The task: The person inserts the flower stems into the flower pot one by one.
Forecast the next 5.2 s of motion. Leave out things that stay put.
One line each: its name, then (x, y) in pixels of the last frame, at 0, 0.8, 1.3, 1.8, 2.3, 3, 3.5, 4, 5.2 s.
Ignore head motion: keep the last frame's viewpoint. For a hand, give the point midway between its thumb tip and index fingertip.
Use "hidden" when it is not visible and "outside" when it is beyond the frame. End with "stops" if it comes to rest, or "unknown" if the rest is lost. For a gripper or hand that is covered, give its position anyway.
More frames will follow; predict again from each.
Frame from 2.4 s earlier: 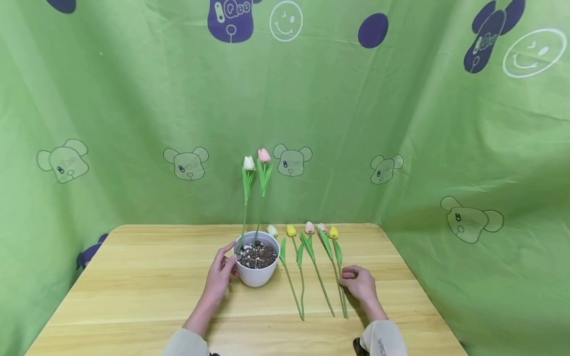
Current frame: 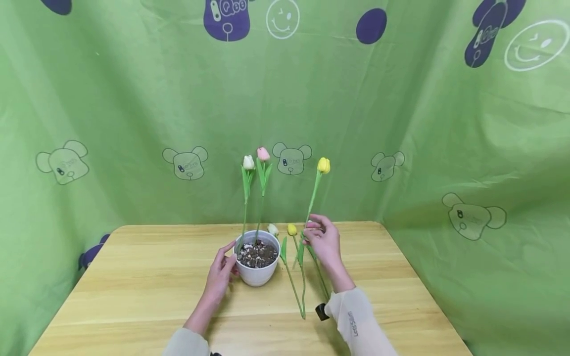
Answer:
yellow artificial tulip: (313, 201) (296, 187) (291, 184) (284, 190) (281, 195) (276, 195) (268, 196) (267, 196) (263, 195)
right hand: (320, 222) (302, 211) (297, 208) (292, 211) (290, 213) (287, 216) (282, 218) stops

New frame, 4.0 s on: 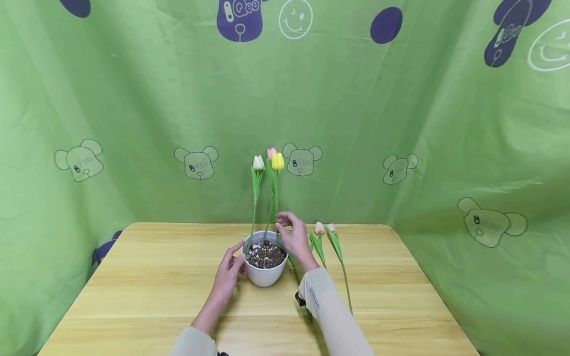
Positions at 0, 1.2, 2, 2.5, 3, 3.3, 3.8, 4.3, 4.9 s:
right hand: (291, 220) (289, 217) (309, 221) (341, 238) (360, 252) (362, 259) (354, 263) stops

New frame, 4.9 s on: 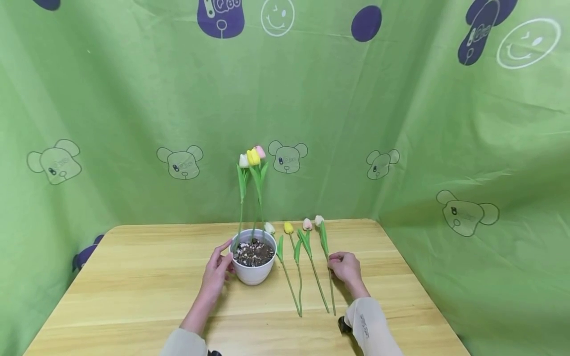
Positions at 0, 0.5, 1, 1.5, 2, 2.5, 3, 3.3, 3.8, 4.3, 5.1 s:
pale pink artificial tulip: (327, 255) (328, 242) (328, 230) (324, 220) (318, 208) (316, 202) (304, 193) (295, 191) (280, 192) (272, 193) (262, 197)
right hand: (342, 260) (342, 251) (341, 241) (336, 232) (328, 223) (326, 215) (314, 205) (305, 203) (291, 205) (285, 204) (276, 207)

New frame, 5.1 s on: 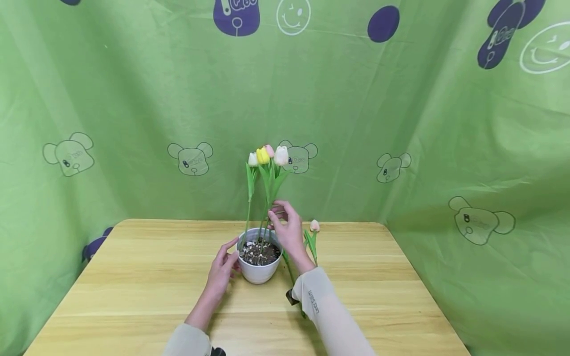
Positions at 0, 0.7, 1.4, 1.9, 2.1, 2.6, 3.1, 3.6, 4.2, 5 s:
pale pink artificial tulip: (273, 197) (264, 202) (260, 203) (261, 204) (260, 204) (259, 202) (258, 200) (236, 204) stops
right hand: (284, 207) (278, 213) (275, 214) (275, 215) (275, 215) (276, 215) (275, 215) (276, 215) (288, 214) (333, 232)

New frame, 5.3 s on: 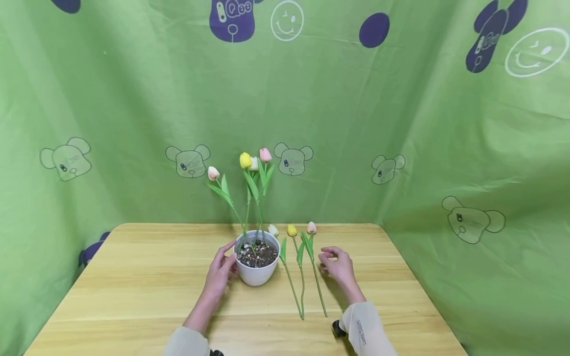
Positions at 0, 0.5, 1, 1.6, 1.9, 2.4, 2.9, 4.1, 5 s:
pale pink artificial tulip: (313, 261) (313, 261) (313, 261) (323, 247) (323, 238) (322, 227) (314, 214) (270, 202) (249, 206)
right hand: (335, 252) (329, 264) (328, 266) (335, 251) (335, 244) (334, 235) (324, 225) (278, 216) (259, 224)

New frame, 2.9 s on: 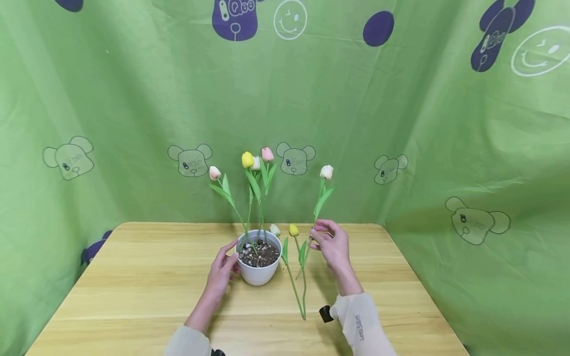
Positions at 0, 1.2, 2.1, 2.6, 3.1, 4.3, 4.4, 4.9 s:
pale pink artificial tulip: (316, 214) (272, 202) (251, 206) stops
right hand: (326, 225) (281, 216) (261, 224) (259, 224) (260, 223) (270, 220) (275, 220) (307, 227)

